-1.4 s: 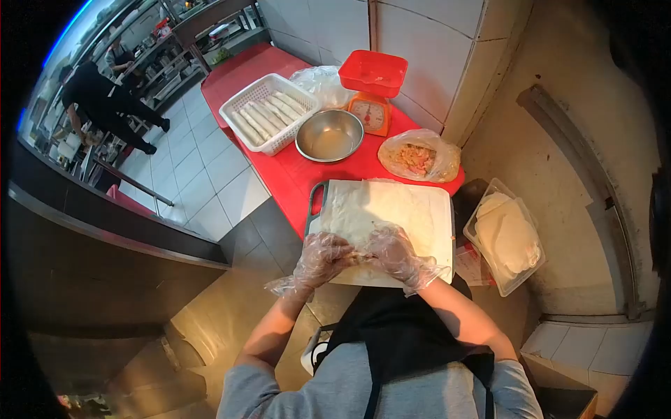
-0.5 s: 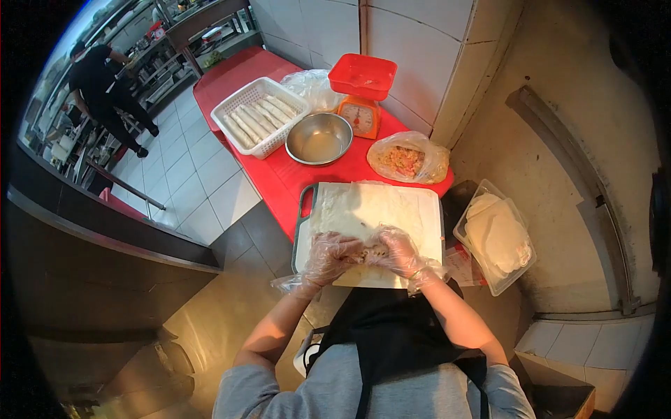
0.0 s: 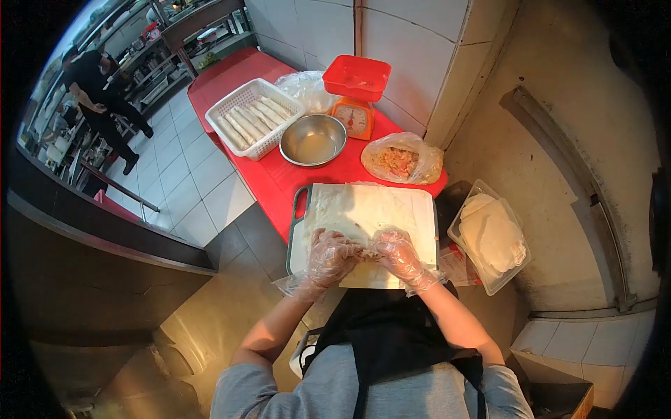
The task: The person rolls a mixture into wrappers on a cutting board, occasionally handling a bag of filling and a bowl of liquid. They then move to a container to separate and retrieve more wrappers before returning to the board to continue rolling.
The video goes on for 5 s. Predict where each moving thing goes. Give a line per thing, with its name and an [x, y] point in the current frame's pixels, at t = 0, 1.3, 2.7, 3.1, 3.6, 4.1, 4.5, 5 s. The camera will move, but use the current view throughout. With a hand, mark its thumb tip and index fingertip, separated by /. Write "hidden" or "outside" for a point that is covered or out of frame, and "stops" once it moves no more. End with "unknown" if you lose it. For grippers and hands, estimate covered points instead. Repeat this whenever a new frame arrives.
portion of orange-pink filling: [366, 252] [374, 255] [344, 256] [348, 255] [350, 257] [359, 255] [360, 256] [371, 254]
left hand: [359, 261]/[360, 247] [387, 259]/[389, 250] [326, 262]/[325, 233] [319, 266]/[320, 247] [328, 267]/[319, 231] [312, 270]/[297, 234] [351, 264]/[352, 252] [364, 263]/[367, 249]
right hand: [376, 263]/[372, 248] [395, 260]/[398, 249] [337, 264]/[339, 249] [334, 264]/[337, 252] [351, 258]/[354, 251] [378, 262]/[380, 253] [373, 261]/[373, 249] [388, 263]/[390, 252]

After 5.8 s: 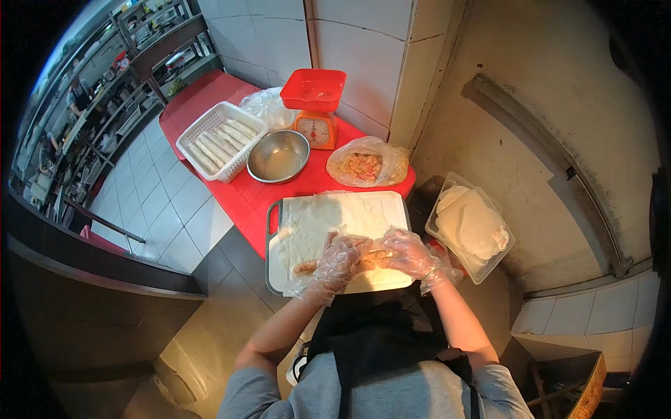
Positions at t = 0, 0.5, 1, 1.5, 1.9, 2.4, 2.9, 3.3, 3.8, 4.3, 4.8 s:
portion of orange-pink filling: [356, 261] [354, 260] [334, 263] [328, 265] [335, 263] [351, 260] [358, 258] [358, 258] [347, 261] [340, 261] [339, 262]
left hand: [368, 260]/[370, 248] [373, 261]/[377, 250] [319, 272]/[318, 249] [315, 273]/[313, 261] [325, 273]/[324, 256] [348, 269]/[350, 256] [362, 264]/[366, 252] [360, 265]/[362, 246] [340, 270]/[339, 258] [321, 275]/[317, 256] [350, 285]/[350, 268]
right hand: [383, 262]/[379, 248] [388, 256]/[389, 252] [344, 269]/[341, 251] [330, 269]/[332, 257] [346, 269]/[346, 256] [368, 265]/[368, 253] [376, 263]/[378, 253] [387, 263]/[385, 246] [365, 259]/[369, 255] [363, 269]/[364, 257] [367, 279]/[362, 271]

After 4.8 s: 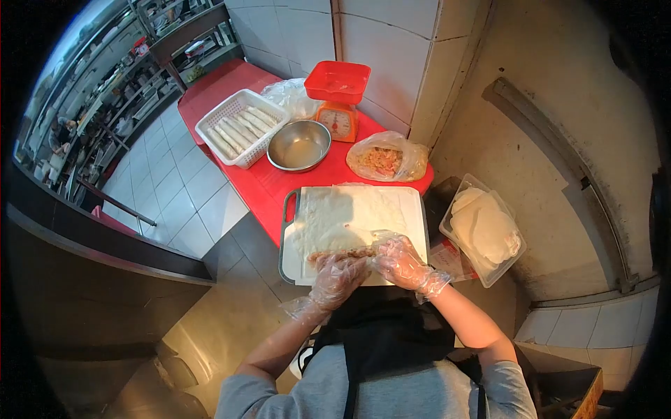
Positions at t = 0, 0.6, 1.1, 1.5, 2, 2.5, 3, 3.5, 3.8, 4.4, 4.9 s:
left hand: [364, 277]/[365, 260] [377, 291]/[388, 277] [349, 245]/[351, 219] [343, 246]/[346, 222] [346, 253]/[345, 240] [331, 255]/[330, 244] [354, 254]/[347, 249] [342, 259]/[338, 248] [330, 262]/[326, 252] [334, 264]/[330, 253] [355, 285]/[351, 255]
right hand: [381, 272]/[377, 264] [370, 225]/[371, 219] [364, 230]/[367, 226] [359, 241]/[359, 233] [363, 250]/[357, 240] [357, 249]/[358, 240] [384, 246]/[384, 239] [363, 253]/[363, 242] [352, 256]/[355, 247] [374, 254]/[382, 248] [367, 276]/[363, 247]

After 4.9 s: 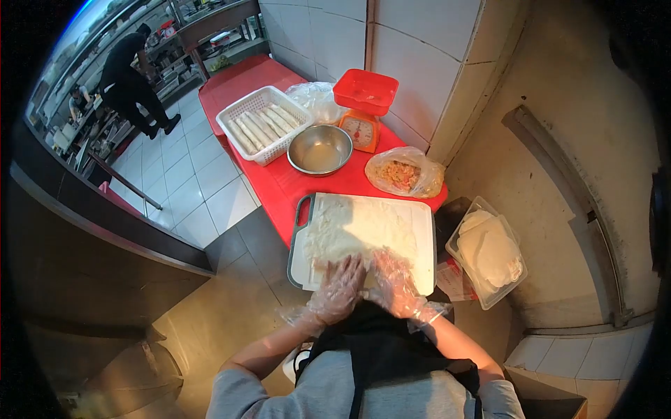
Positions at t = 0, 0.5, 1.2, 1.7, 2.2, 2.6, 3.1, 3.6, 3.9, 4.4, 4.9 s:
left hand: [360, 294]/[361, 264] [348, 260]/[351, 248] [352, 267]/[353, 251] [318, 263]/[317, 245] [309, 252]/[314, 249] [300, 246]/[301, 256] [316, 246]/[312, 252] [315, 248]/[311, 252] [316, 245]/[311, 252] [336, 265]/[324, 247] [339, 272]/[328, 248]
right hand: [374, 286]/[374, 258] [381, 259]/[380, 248] [369, 262]/[365, 248] [340, 265]/[337, 255] [330, 261]/[326, 252] [327, 259]/[322, 248] [326, 253]/[316, 239] [301, 169]/[296, 159] [330, 234]/[323, 225] [336, 259]/[331, 251] [330, 240]/[317, 222]

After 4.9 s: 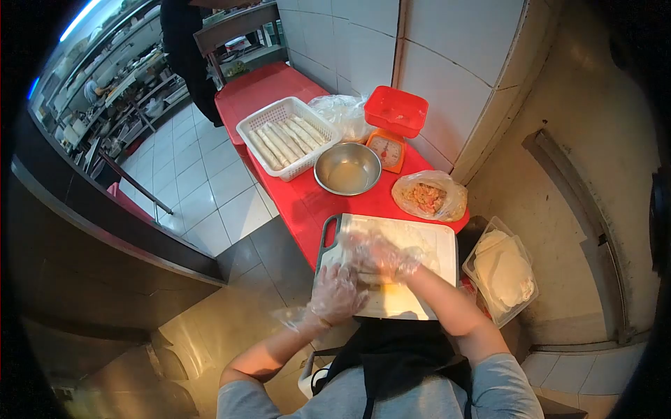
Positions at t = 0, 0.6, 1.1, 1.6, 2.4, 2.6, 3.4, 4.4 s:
thin white spring roll wrapper: [390, 267] [384, 253] [384, 250] [392, 253] [389, 255] [388, 254] [393, 253] [394, 260]
left hand: [366, 296]/[355, 271] [344, 267]/[348, 257] [352, 272]/[355, 261] [349, 262]/[354, 241] [423, 275]/[425, 272] [425, 276]/[427, 271] [425, 275]/[430, 269] [420, 256]/[424, 236]
right hand: [356, 263]/[344, 244] [380, 280]/[375, 273] [373, 270]/[369, 263] [374, 275]/[373, 259] [437, 272]/[434, 267] [434, 266]/[435, 258] [434, 282]/[429, 271] [414, 293]/[419, 267]

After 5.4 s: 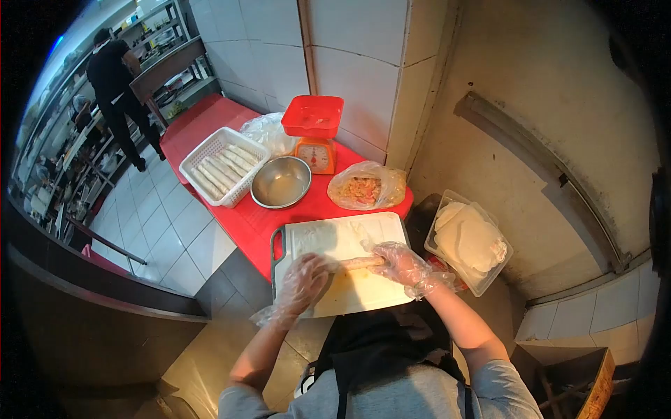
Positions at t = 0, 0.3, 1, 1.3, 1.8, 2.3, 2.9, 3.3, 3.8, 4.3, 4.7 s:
thin white spring roll wrapper: [341, 257] [333, 254] [337, 247] [328, 251] [334, 251] [338, 261] [323, 259] [323, 258] [333, 261] stops
left hand: [323, 278]/[321, 259] [300, 272]/[299, 262] [326, 269]/[329, 251] [298, 268]/[299, 259] [300, 268]/[301, 253] [306, 275]/[310, 263] [295, 268]/[297, 262] [294, 267]/[295, 262] [293, 267]/[295, 263] [293, 268]/[296, 262] [323, 294]/[322, 269]
right hand: [378, 265]/[375, 250] [375, 254]/[372, 250] [356, 262]/[351, 252] [353, 255]/[351, 251] [374, 260]/[367, 247] [369, 279]/[357, 264] [279, 198]/[278, 183] [285, 190]/[280, 186] [369, 253]/[350, 238] [318, 254]/[305, 241] [353, 302]/[344, 276]

